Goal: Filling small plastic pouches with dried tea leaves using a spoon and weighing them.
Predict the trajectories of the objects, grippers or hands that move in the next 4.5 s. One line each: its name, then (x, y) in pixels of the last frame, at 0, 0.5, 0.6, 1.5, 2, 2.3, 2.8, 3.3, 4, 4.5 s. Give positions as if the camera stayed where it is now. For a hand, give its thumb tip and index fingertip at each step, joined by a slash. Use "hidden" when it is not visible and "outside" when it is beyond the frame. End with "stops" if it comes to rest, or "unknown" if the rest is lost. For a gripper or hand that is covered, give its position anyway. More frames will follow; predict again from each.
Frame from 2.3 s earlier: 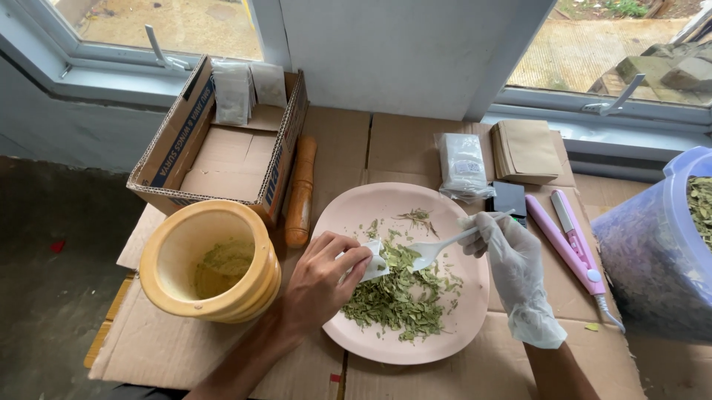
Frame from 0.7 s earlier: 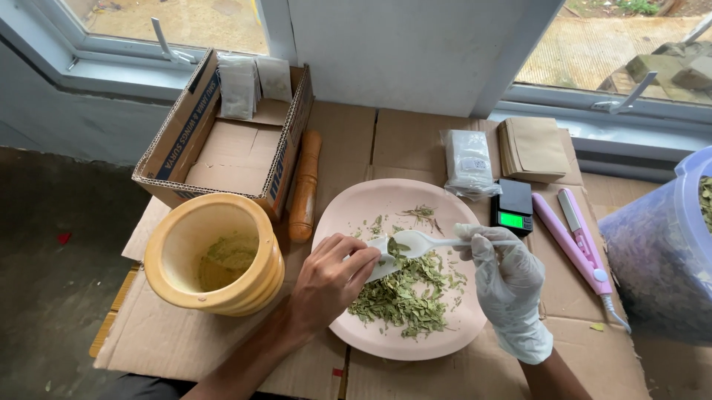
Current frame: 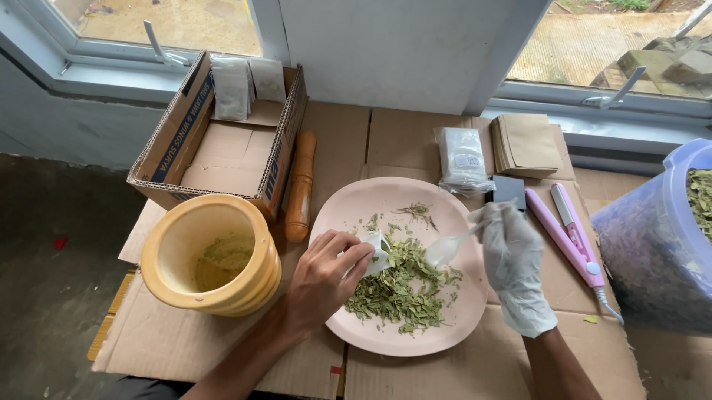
white plastic spoon: (459, 239) (438, 235) (441, 234) (439, 226) (437, 232) (423, 252) (438, 246) (419, 253) (432, 252) (443, 247)
right hand: (494, 208)/(477, 220) (467, 220)/(453, 220) (476, 219)/(462, 220) (472, 217)/(460, 216) (469, 219)/(456, 217) (456, 226)/(443, 231) (473, 213)/(458, 227) (449, 228)/(438, 227) (461, 224)/(452, 229) (485, 213)/(469, 224)

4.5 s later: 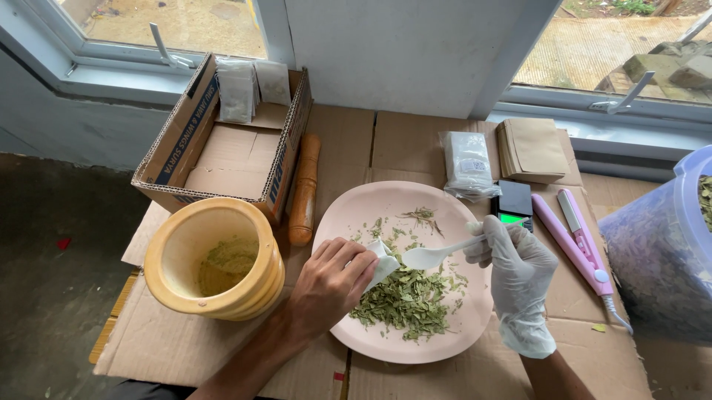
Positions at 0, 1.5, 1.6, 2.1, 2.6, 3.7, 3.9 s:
white plastic spoon: (448, 251) (437, 251) (457, 251) (454, 245) (435, 247) stops
right hand: (491, 218)/(475, 228) (480, 239)/(465, 233) (501, 227)/(482, 231) (487, 218)/(467, 229) (466, 222)/(449, 231) (472, 244)/(463, 241) (469, 248)/(463, 241)

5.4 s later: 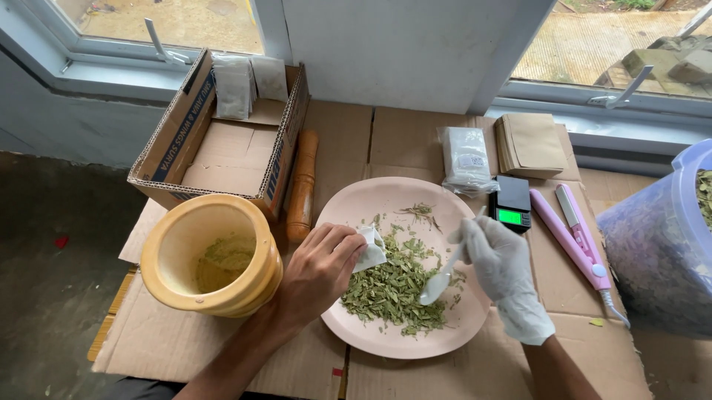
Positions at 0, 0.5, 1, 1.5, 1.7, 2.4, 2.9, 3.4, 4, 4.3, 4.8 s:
white plastic spoon: (447, 271) (445, 246) (445, 235) (430, 248) (437, 244) (425, 250) (446, 242) (436, 223) (465, 226) (463, 232) (466, 233)
small white pouch: (370, 248) (379, 260) (375, 251) (372, 250) (375, 253) (379, 258) stops
left hand: (362, 246)/(365, 247) (366, 259)/(370, 254) (366, 251)/(369, 243) (365, 250)/(365, 244) (366, 252)/(366, 247) (374, 260)/(374, 253) stops
right hand: (459, 224)/(452, 242) (479, 213)/(457, 225) (478, 217)/(463, 218) (461, 219)/(443, 231) (473, 212)/(452, 224) (459, 252)/(451, 242) (491, 213)/(471, 220) (469, 193)/(456, 198) (495, 195)/(485, 196) (492, 199)/(474, 203) (492, 202)/(478, 210)

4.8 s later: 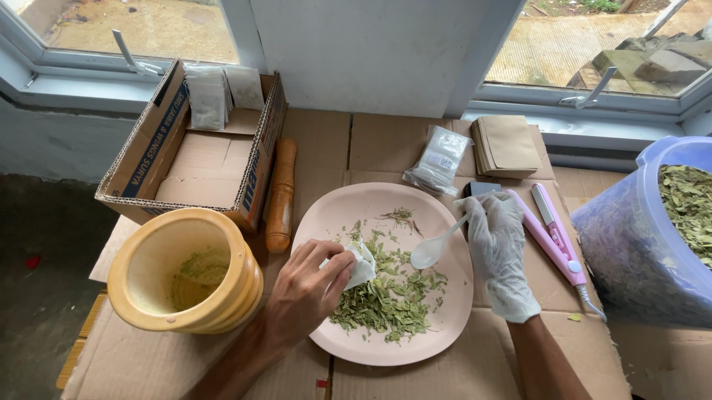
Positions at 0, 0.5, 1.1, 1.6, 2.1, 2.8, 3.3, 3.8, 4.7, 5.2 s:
white plastic spoon: (446, 236) (405, 263) (382, 274) (406, 253) (401, 250) (426, 234) (411, 237) (426, 235) (427, 238) (408, 249)
small white pouch: (359, 263) (354, 259) (349, 253) (345, 250) (351, 254) (355, 258) (358, 263) (356, 263) (359, 260) (363, 269)
left hand: (353, 266)/(352, 258) (345, 258)/(345, 254) (339, 253)/(340, 249) (336, 249)/(336, 246) (342, 253)/(341, 249) (347, 258)/(347, 252) (351, 261)/(351, 254) (349, 261)/(349, 254) (350, 266)/(352, 254) (358, 269)/(357, 259)
right hand: (469, 204)/(456, 212) (435, 247)/(419, 244) (415, 248)/(399, 251) (437, 237)/(424, 234) (427, 226)/(412, 237) (468, 213)/(447, 219) (451, 229)/(438, 227) (468, 221)/(452, 218) (471, 218)/(454, 221) (448, 247)/(437, 238)

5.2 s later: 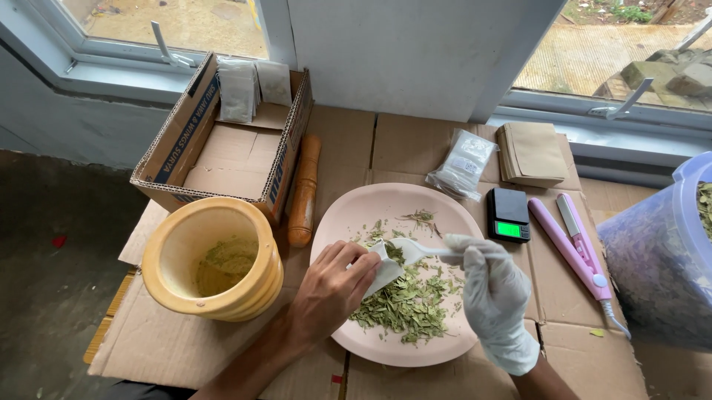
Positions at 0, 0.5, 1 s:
right hand: (472, 252)/(461, 243) (487, 257)/(476, 251) (479, 246)/(467, 241)

